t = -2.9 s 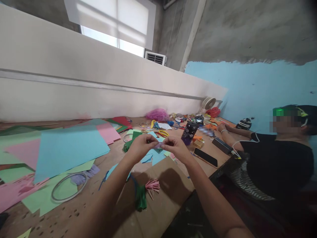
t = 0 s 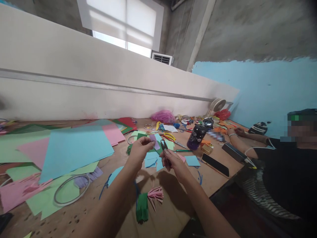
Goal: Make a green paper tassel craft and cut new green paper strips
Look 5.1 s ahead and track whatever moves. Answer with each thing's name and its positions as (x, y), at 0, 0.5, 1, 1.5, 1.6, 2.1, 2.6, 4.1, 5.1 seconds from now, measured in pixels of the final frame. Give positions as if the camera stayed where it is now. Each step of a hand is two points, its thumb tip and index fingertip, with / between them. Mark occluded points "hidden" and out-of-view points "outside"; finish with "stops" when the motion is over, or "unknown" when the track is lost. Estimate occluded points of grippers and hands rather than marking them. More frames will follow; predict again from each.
small lavender paper strip: (154, 141) (156, 143) (156, 144) (156, 144) (156, 143) (157, 144) (157, 144) (158, 145) (163, 149)
left hand: (158, 142)/(153, 143) (159, 143)/(155, 144) (160, 143)/(155, 144) (159, 143)/(156, 143) (159, 143)/(155, 143) (159, 144)/(156, 144) (160, 144)/(156, 144) (161, 144)/(157, 147) (165, 147)/(163, 150)
right hand: (166, 150)/(161, 157) (167, 149)/(162, 157) (168, 149)/(161, 158) (168, 149)/(160, 155) (167, 149)/(160, 157) (166, 150)/(160, 159) (165, 152)/(161, 159) (166, 151)/(162, 159) (166, 150)/(168, 158)

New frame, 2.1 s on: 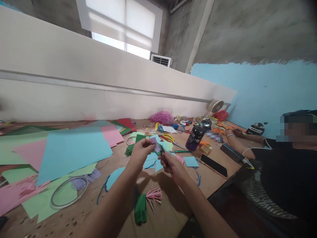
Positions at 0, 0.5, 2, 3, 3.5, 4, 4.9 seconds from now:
small lavender paper strip: (156, 145) (156, 145) (157, 146) (161, 150) (163, 152) (162, 153) (160, 154)
small metal thread snips: (164, 155) (163, 151) (164, 151) (165, 153) (167, 154) (173, 143) (176, 142)
left hand: (158, 145)/(154, 145) (158, 145)/(155, 145) (159, 144)/(155, 147) (163, 148)/(161, 150) (165, 149)/(161, 152) (163, 150)/(159, 151) (163, 155)/(160, 155)
right hand: (165, 151)/(159, 159) (163, 153)/(159, 160) (165, 152)/(161, 160) (165, 151)/(167, 159) (165, 151)/(166, 158) (170, 145)/(167, 145) (170, 148)/(172, 149)

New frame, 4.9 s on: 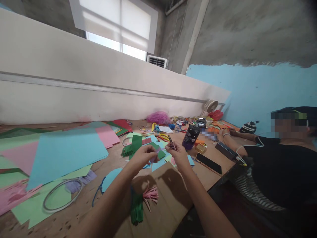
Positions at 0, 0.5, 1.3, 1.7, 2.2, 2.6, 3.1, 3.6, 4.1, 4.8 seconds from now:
small lavender paper strip: (156, 154) (159, 151) (156, 146) (156, 147) (158, 150) (156, 149) (161, 148) (157, 149) stops
small metal thread snips: (171, 141) (171, 148) (167, 145) (167, 146) (171, 148) (174, 154) (169, 149) (165, 153) (168, 150) (163, 152)
left hand: (159, 154)/(156, 155) (159, 154)/(156, 156) (158, 146)/(156, 148) (158, 144)/(155, 145) (158, 147)/(153, 148) (156, 148)/(154, 148) (154, 145)/(158, 142) (161, 152)/(157, 151) (161, 150)/(156, 150) (159, 148)/(154, 149)
right hand: (166, 147)/(168, 148) (163, 152)/(163, 145) (162, 150)/(163, 152) (161, 152)/(163, 154) (166, 152)/(167, 155) (173, 159)/(172, 161) (165, 155)/(166, 158) (163, 155)/(162, 160) (162, 156)/(164, 158) (166, 152)/(164, 160)

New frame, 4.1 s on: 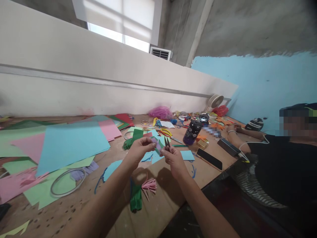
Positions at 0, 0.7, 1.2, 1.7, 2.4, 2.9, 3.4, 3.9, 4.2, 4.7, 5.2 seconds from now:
small metal thread snips: (167, 144) (162, 146) (162, 148) (162, 148) (162, 148) (162, 147) (162, 147) (164, 145) (166, 146) (164, 145) (163, 147)
right hand: (160, 150)/(163, 152) (165, 146)/(163, 154) (164, 147)/(163, 155) (164, 146)/(162, 155) (163, 147)/(165, 157) (163, 147)/(165, 156) (163, 146)/(164, 155) (160, 150)/(163, 152) (161, 150)/(164, 152) (166, 145)/(165, 150) (165, 146)/(166, 154)

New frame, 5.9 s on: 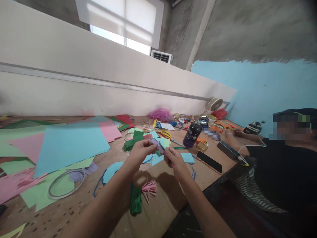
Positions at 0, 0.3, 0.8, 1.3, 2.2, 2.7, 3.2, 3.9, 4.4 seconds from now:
small metal thread snips: (163, 148) (162, 147) (162, 147) (162, 147) (168, 145) (164, 147) (164, 147) (164, 148) (173, 163)

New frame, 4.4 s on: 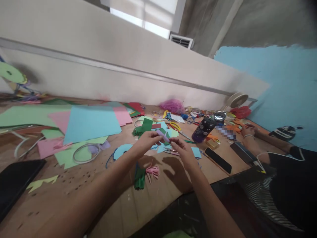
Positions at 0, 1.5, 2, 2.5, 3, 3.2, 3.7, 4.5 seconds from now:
small lavender paper strip: (163, 136) hidden hidden (165, 160) (163, 161) (162, 158) (164, 153) (153, 147)
left hand: (165, 137)/(166, 140) (137, 172)/(138, 175) (140, 173)/(141, 174) (151, 168)/(149, 169) (157, 161)/(156, 162) (161, 157)/(160, 157) (165, 148)/(162, 150) (156, 142)/(152, 145)
right hand: (171, 143)/(169, 141) (162, 169)/(161, 173) (148, 175)/(148, 172) (174, 160)/(173, 159) (170, 161)/(170, 162) (170, 158)/(170, 161) (165, 154)/(166, 156) (159, 160)/(159, 159)

